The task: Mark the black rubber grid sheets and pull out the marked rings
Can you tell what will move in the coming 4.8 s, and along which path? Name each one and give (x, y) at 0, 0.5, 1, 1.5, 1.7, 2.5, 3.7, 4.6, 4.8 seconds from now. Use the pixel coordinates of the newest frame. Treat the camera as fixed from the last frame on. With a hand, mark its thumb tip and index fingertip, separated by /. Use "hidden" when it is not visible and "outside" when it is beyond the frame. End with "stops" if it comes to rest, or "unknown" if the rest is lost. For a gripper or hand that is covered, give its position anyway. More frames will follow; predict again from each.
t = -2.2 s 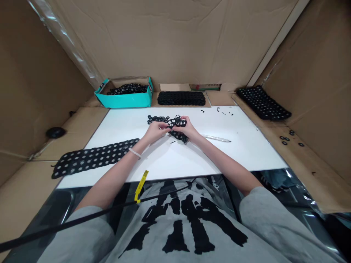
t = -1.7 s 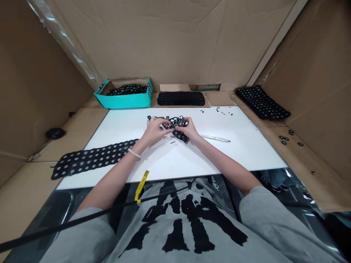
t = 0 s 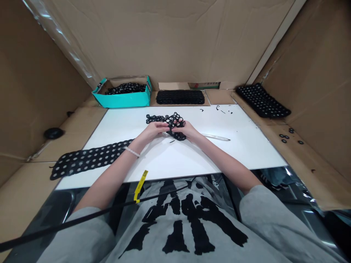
left hand: (171, 130)/(169, 127) (171, 129)/(169, 127) (167, 125)/(166, 120) (158, 119)/(158, 115) (170, 130)/(169, 125) (170, 128)/(169, 129) (162, 123)/(162, 123) (164, 123)/(163, 122) (154, 118)/(154, 118)

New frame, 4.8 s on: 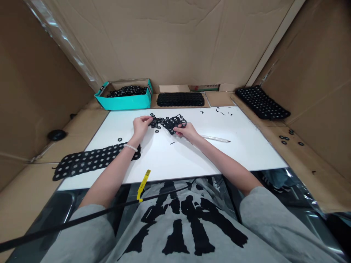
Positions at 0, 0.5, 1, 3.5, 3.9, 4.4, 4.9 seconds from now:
black rubber grid sheet: (174, 123) (176, 123) (176, 123) hidden (180, 63) (179, 97) (179, 96)
small black rubber ring: (120, 139) (120, 139) (120, 139) (114, 138) (149, 117) hidden hidden
left hand: (155, 120)/(155, 120) (172, 131)/(171, 131) (171, 129)/(170, 130) (118, 140)/(118, 139) (152, 121)/(151, 119) (159, 130)/(162, 127) (186, 136)/(188, 138)

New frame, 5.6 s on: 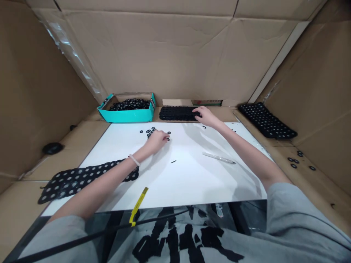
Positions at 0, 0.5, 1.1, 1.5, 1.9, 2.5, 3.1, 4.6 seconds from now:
black rubber grid sheet: (89, 180) (94, 180) (143, 169) (149, 169) (149, 169) (148, 167) (148, 168) (154, 165)
left hand: (167, 140)/(171, 138) (127, 169)/(128, 163) (171, 158)/(170, 156) (180, 155)/(177, 154) (181, 155)/(176, 154) (169, 146)/(171, 146) (171, 147)/(172, 146) (178, 155)/(176, 155)
right hand: (196, 117)/(192, 112) (174, 161)/(169, 159) (181, 149)/(182, 150) (179, 155)/(180, 155) (177, 155)/(179, 156) (178, 155)/(181, 155) (177, 155)/(181, 155) (185, 154)/(179, 155)

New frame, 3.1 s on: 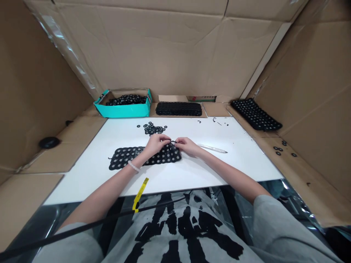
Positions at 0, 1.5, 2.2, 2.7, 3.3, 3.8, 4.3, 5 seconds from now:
black rubber grid sheet: (145, 156) (151, 154) (156, 154) (159, 152) (159, 152) (164, 153) (166, 154) (170, 158)
left hand: (167, 138)/(168, 138) (174, 146)/(172, 147) (173, 150)/(171, 147) (165, 140)/(167, 141) (169, 144)/(170, 145) (162, 136)/(163, 134) (173, 147)/(172, 147) (175, 151)/(171, 148)
right hand: (173, 145)/(176, 146) (180, 145)/(174, 146) (176, 146)/(173, 148) (179, 148)/(175, 149) (176, 148)/(174, 150) (183, 149)/(182, 153) (173, 146)/(175, 148) (176, 149)/(172, 148)

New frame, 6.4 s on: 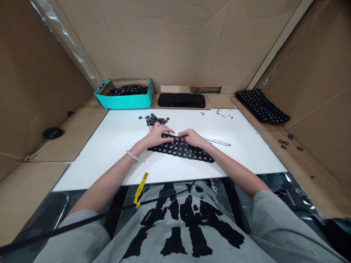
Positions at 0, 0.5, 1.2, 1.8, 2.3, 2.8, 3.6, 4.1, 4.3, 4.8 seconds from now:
black rubber grid sheet: (179, 148) (179, 148) (182, 148) (186, 149) (189, 149) stops
left hand: (172, 137)/(172, 132) (168, 134)/(168, 136) (172, 137)/(172, 138) (175, 141)/(174, 138) (165, 126)/(167, 127) (169, 130)/(169, 133) (160, 123)/(160, 122) (168, 127)/(165, 133) (159, 121)/(160, 122) (170, 130)/(172, 133)

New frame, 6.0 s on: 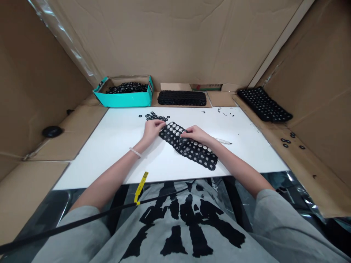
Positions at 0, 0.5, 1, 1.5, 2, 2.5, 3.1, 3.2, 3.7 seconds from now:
left hand: (166, 124)/(167, 125) (168, 126)/(169, 129) (179, 136)/(179, 136) (176, 135)/(175, 135) (162, 121)/(162, 117) (171, 127)/(170, 128) (180, 136)/(179, 134) (174, 130)/(174, 130) (180, 138)/(178, 135)

